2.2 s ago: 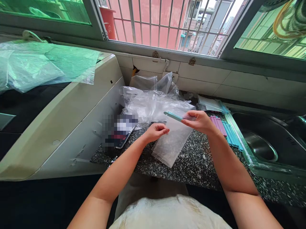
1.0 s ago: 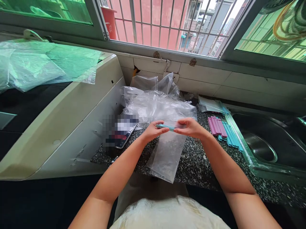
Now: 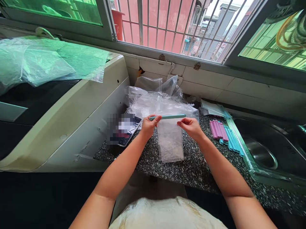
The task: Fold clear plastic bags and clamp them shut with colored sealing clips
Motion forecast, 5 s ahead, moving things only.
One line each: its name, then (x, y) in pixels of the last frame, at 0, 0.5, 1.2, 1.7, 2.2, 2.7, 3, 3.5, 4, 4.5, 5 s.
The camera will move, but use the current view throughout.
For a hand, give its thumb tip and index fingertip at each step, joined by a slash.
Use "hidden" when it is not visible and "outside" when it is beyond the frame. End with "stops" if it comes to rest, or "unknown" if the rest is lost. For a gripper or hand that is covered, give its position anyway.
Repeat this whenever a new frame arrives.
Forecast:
teal sealing clip: (168, 117) (167, 115) (166, 114) (163, 112) (162, 112) (159, 109) (159, 109) (158, 109) (156, 107) (156, 108) (158, 108)
frosted clear plastic bag: (170, 139) (170, 137) (171, 136) (169, 132) (170, 132) (168, 128) stops
left hand: (162, 116)/(158, 117) (161, 114)/(156, 116) (160, 114)/(155, 116) (157, 112)/(153, 114) (156, 112)/(152, 115) (153, 110)/(149, 114) (152, 109)/(148, 114) (152, 109)/(148, 114) (150, 108)/(146, 114) (149, 107)/(146, 114) (152, 108)/(148, 114)
right hand: (176, 122)/(178, 125) (176, 123)/(178, 126) (176, 123)/(177, 127) (176, 124)/(178, 128) (176, 123)/(177, 127) (176, 125)/(179, 129) (176, 126)/(180, 130) (176, 127)/(180, 130) (178, 130)/(184, 133) (180, 134)/(186, 135) (179, 135)/(183, 136)

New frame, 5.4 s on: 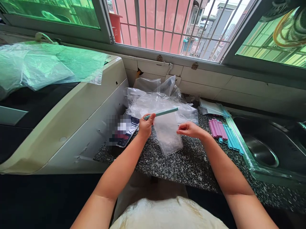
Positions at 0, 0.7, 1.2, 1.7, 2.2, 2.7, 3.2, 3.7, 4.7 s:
teal sealing clip: (162, 113) (166, 118) (170, 122) (172, 125) (220, 99) (230, 105) (223, 109) stops
frosted clear plastic bag: (167, 134) (169, 139) (170, 141) (171, 145) (205, 112) (216, 104) (210, 106) stops
left hand: (156, 113)/(152, 117) (161, 118)/(158, 118) (166, 122)/(160, 125) (170, 126)/(163, 125) (190, 123)/(187, 121) (203, 100)/(202, 98) (197, 100)/(196, 100) (196, 96)/(195, 95) (176, 122)/(175, 125)
right hand: (176, 132)/(182, 135) (177, 129)/(180, 131) (181, 125)/(181, 122) (183, 127)/(186, 128) (224, 108)/(222, 111) (226, 109)/(230, 112) (223, 114)/(224, 114) (230, 112)/(229, 112) (196, 127)/(194, 129)

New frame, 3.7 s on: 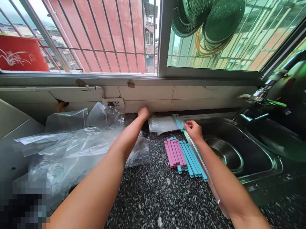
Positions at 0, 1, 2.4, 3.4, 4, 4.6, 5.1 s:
thin transparent plastic bag: hidden hidden (106, 208) (99, 219) (101, 227) outside (93, 224)
left hand: (150, 113)/(149, 112) (102, 178)/(103, 183) (94, 192)/(97, 193) (89, 189)/(89, 194) (94, 197)/(98, 195) (84, 199)/(85, 201) (87, 198)/(92, 199)
right hand: (185, 124)/(185, 123) (129, 181)/(131, 180) (112, 187)/(125, 185) (106, 198)/(119, 196) (105, 197)/(115, 197) (106, 200)/(114, 189) (105, 204)/(109, 207)

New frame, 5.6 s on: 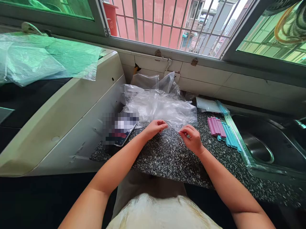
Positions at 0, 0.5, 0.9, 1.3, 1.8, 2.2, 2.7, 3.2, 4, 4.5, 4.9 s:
thin transparent plastic bag: (171, 139) (172, 135) (175, 134) (175, 134) (174, 132) (174, 132) (175, 133) stops
left hand: (169, 126)/(166, 128) (166, 121)/(162, 124) (166, 123)/(167, 122) (166, 123)/(166, 125) (165, 123)/(166, 125) (166, 124)/(166, 126) (167, 126)/(169, 119) (173, 129)/(172, 130) stops
right hand: (180, 131)/(180, 134) (182, 129)/(184, 133) (184, 127)/(186, 131) (185, 126)/(187, 130) (183, 129)/(184, 126) (185, 128)/(183, 130) (185, 129)/(183, 131) (181, 131)/(180, 133) (182, 131)/(181, 133) (184, 130)/(183, 132) (184, 129)/(184, 132)

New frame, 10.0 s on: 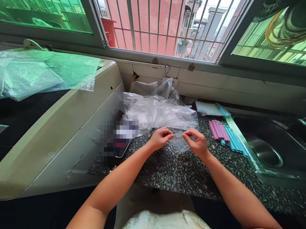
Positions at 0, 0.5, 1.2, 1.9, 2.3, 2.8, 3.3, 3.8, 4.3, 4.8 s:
thin transparent plastic bag: (178, 141) (181, 139) (178, 137) (173, 137) (176, 139) (175, 140) (176, 140) (178, 140) (176, 143) (177, 139)
left hand: (174, 135)/(173, 138) (173, 135)/(172, 139) (172, 130)/(170, 134) (168, 130)/(167, 135) (169, 131)/(169, 135) (169, 129)/(167, 132) (166, 131)/(169, 129) (169, 133)/(171, 134) (171, 135)/(171, 137) (169, 138)/(167, 143)
right hand: (183, 134)/(184, 138) (187, 131)/(188, 136) (186, 131)/(186, 127) (181, 131)/(176, 133) (181, 134)/(179, 133) (183, 133)/(184, 135) (186, 133)/(188, 135) (184, 136)/(187, 139) (184, 133)/(184, 135) (184, 136)/(181, 135)

